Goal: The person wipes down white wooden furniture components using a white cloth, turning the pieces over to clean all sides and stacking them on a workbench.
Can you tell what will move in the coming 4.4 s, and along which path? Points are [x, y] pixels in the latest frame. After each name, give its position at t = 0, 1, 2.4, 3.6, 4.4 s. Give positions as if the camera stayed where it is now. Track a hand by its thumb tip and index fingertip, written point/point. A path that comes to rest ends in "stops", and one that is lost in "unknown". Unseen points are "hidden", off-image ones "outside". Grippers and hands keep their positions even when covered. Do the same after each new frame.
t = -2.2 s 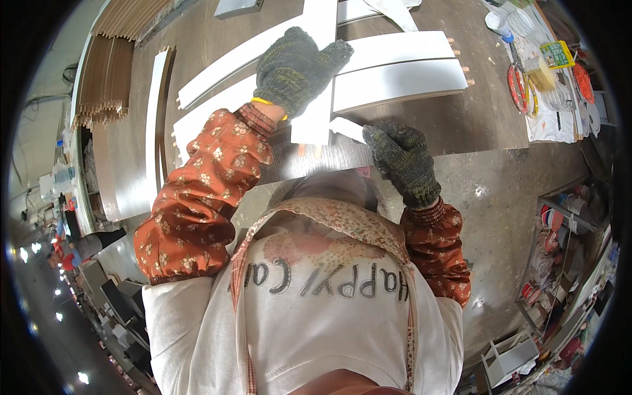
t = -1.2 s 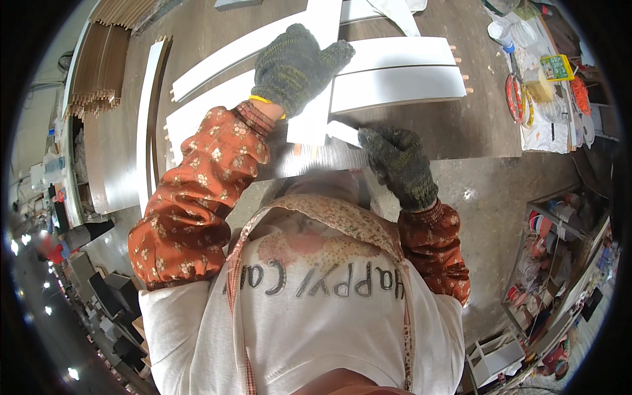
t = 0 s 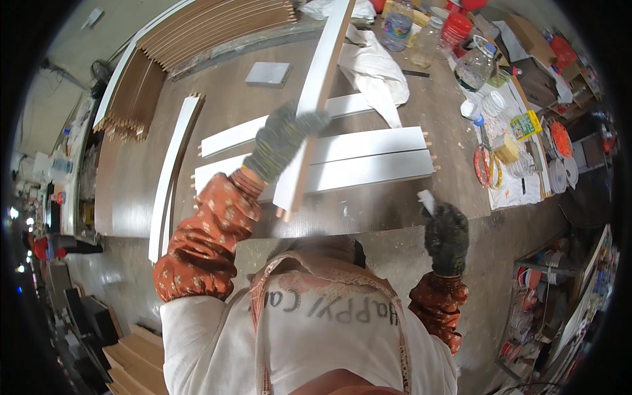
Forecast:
small metal scraper blade: [427, 201] [401, 164] [337, 191] [335, 198] [374, 214]
white wooden slat with dowels: [315, 94] [150, 155] [156, 181] [147, 191] [166, 161]
left hand: [316, 118]/[318, 113] [182, 198]/[209, 159] [181, 196]/[163, 190] [151, 198]/[155, 191] [186, 165]/[168, 134]
right hand: [441, 207]/[430, 212] [412, 179]/[411, 174] [348, 202]/[341, 200] [348, 201]/[344, 215] [385, 220]/[373, 224]

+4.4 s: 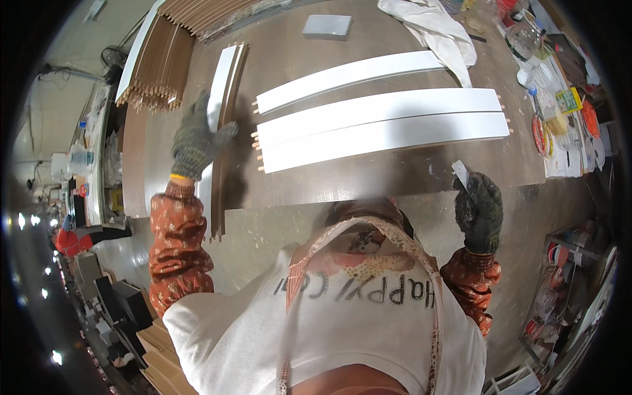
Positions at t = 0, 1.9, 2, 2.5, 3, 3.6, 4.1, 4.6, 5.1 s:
small metal scraper blade: [460, 173] [502, 61] [506, 64] [499, 56] [505, 57] [390, 52] [506, 52] [562, 68] [519, 4]
white wooden slat with dowels: [213, 123] [200, 158] stops
white wooden slat with dowels: [351, 73] [351, 73] [351, 73] [351, 73] [351, 73] [367, 102] [379, 126] [335, 121] [304, 140]
white cloth: [437, 32] [382, 38] [404, 74] [224, 134] [266, 107] [374, 134] [423, 98] [500, 89] [478, 57]
left hand: [234, 129]/[209, 96] [421, 25]/[420, 23] [449, 101]/[439, 68] [233, 137]/[214, 120] [278, 133]/[255, 110] [408, 151]/[387, 112] [375, 169]/[367, 124] [276, 183]/[284, 160] [263, 210]/[274, 186]
right hand: [473, 178]/[459, 183] [504, 79]/[487, 68] [509, 81]/[492, 68] [503, 76]/[486, 65] [508, 74]/[492, 63] [399, 91]/[406, 74] [478, 109]/[475, 101] [559, 83]/[548, 74] [524, 20]/[518, 18]

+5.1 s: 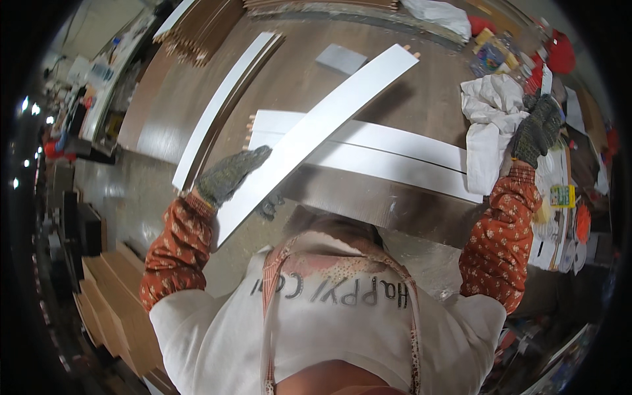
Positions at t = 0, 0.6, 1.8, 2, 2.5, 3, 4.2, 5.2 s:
small metal scraper blade: [546, 81] [530, 51] [304, 137] [356, 131] [465, 140] [458, 148] [517, 165] [518, 186]
white wooden slat with dowels: [308, 133] [295, 133] [266, 57] [265, 52] [219, 93] [228, 94] [216, 95] [216, 95]
white wooden slat with dowels: [367, 163] [367, 163] [367, 163] [367, 163] [367, 163] [367, 163] [381, 160] [371, 181]
white cloth: [492, 118] [424, 88] stops
left hand: [247, 174]/[265, 156] [290, 121]/[307, 108] [269, 60]/[262, 46] [271, 58]/[268, 40] [218, 117]/[204, 103] [223, 121]/[214, 104] [256, 125]/[248, 118] [263, 177]/[257, 144]
right hand: [545, 95]/[541, 94] [529, 79]/[524, 69] [313, 153]/[308, 145] [354, 146]/[354, 140] [452, 168]/[456, 155] [446, 170]/[448, 164] [506, 182]/[504, 172] [514, 200]/[504, 195]

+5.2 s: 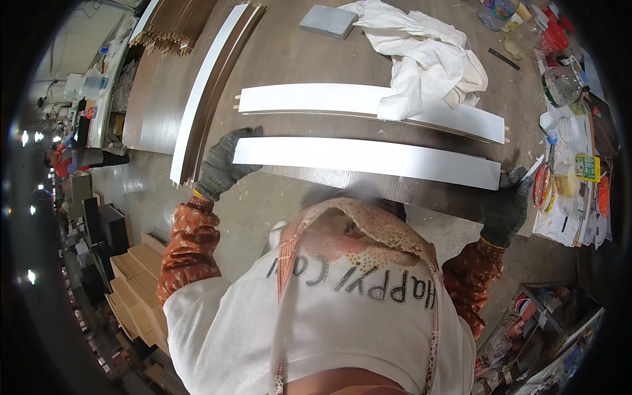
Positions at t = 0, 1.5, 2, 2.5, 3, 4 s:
small metal scraper blade: [534, 168] hidden hidden hidden [345, 21] outside
white wooden slat with dowels: [370, 157] [362, 87] [363, 84] [380, 84] stops
white cloth: [425, 59] [400, 34] outside outside [317, 89] [367, 61]
left hand: [259, 164]/[248, 133] [325, 103]/[323, 61] [326, 104]/[317, 59] [316, 35]/[295, 4] [292, 87]/[286, 62] [350, 59]/[340, 24]
right hand: [529, 182]/[518, 176] [456, 60]/[440, 46] unknown

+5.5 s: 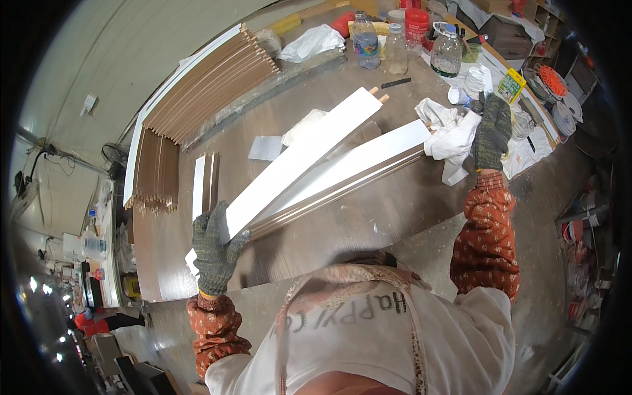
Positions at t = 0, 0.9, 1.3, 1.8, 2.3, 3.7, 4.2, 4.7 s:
small metal scraper blade: hidden [425, 158] [416, 154] [422, 153] [417, 154] [442, 137] [438, 167] [449, 158]
white wooden slat with dowels: [286, 168] [325, 172] [330, 171] [327, 172] [327, 172] [335, 180] [339, 170] [345, 168]
white cloth: [450, 136] [462, 151] stops
left hand: [246, 233]/[223, 206] [309, 200]/[308, 168] [313, 202]/[311, 169] [312, 202]/[311, 170] [310, 201]/[310, 170] [314, 202]/[324, 171] [320, 196]/[329, 163] [341, 198]/[338, 156]
right hand: [486, 107]/[490, 97] [435, 178]/[429, 173] [426, 173]/[419, 168] [430, 174]/[424, 168] [428, 174]/[423, 166] [460, 140]/[450, 135] [455, 176]/[454, 166] [465, 166]/[462, 155]

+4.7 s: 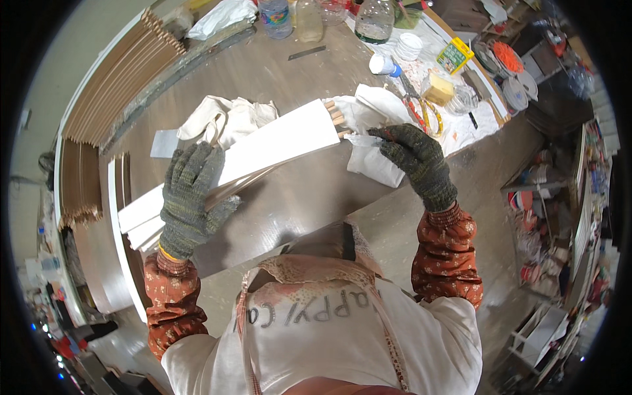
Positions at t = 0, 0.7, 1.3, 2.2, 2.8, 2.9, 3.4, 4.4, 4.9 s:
small metal scraper blade: [362, 139] [332, 124] [332, 118] [325, 124] [337, 133] [364, 115] [342, 110] [283, 100] [234, 177]
white wooden slat with dowels: [240, 159] [233, 163] [233, 163] [232, 163] [226, 163] [209, 174] [214, 172] [237, 186] [232, 223]
left hand: [233, 196]/[221, 152] [254, 176]/[228, 134] unknown
right hand: [384, 149]/[381, 135] [356, 119]/[347, 107] [353, 114]/[342, 103] [354, 117]/[338, 112] [366, 127]/[353, 122] [377, 115]/[366, 107] [412, 95]/[401, 88] [315, 113]/[321, 105] [261, 169]/[251, 156]

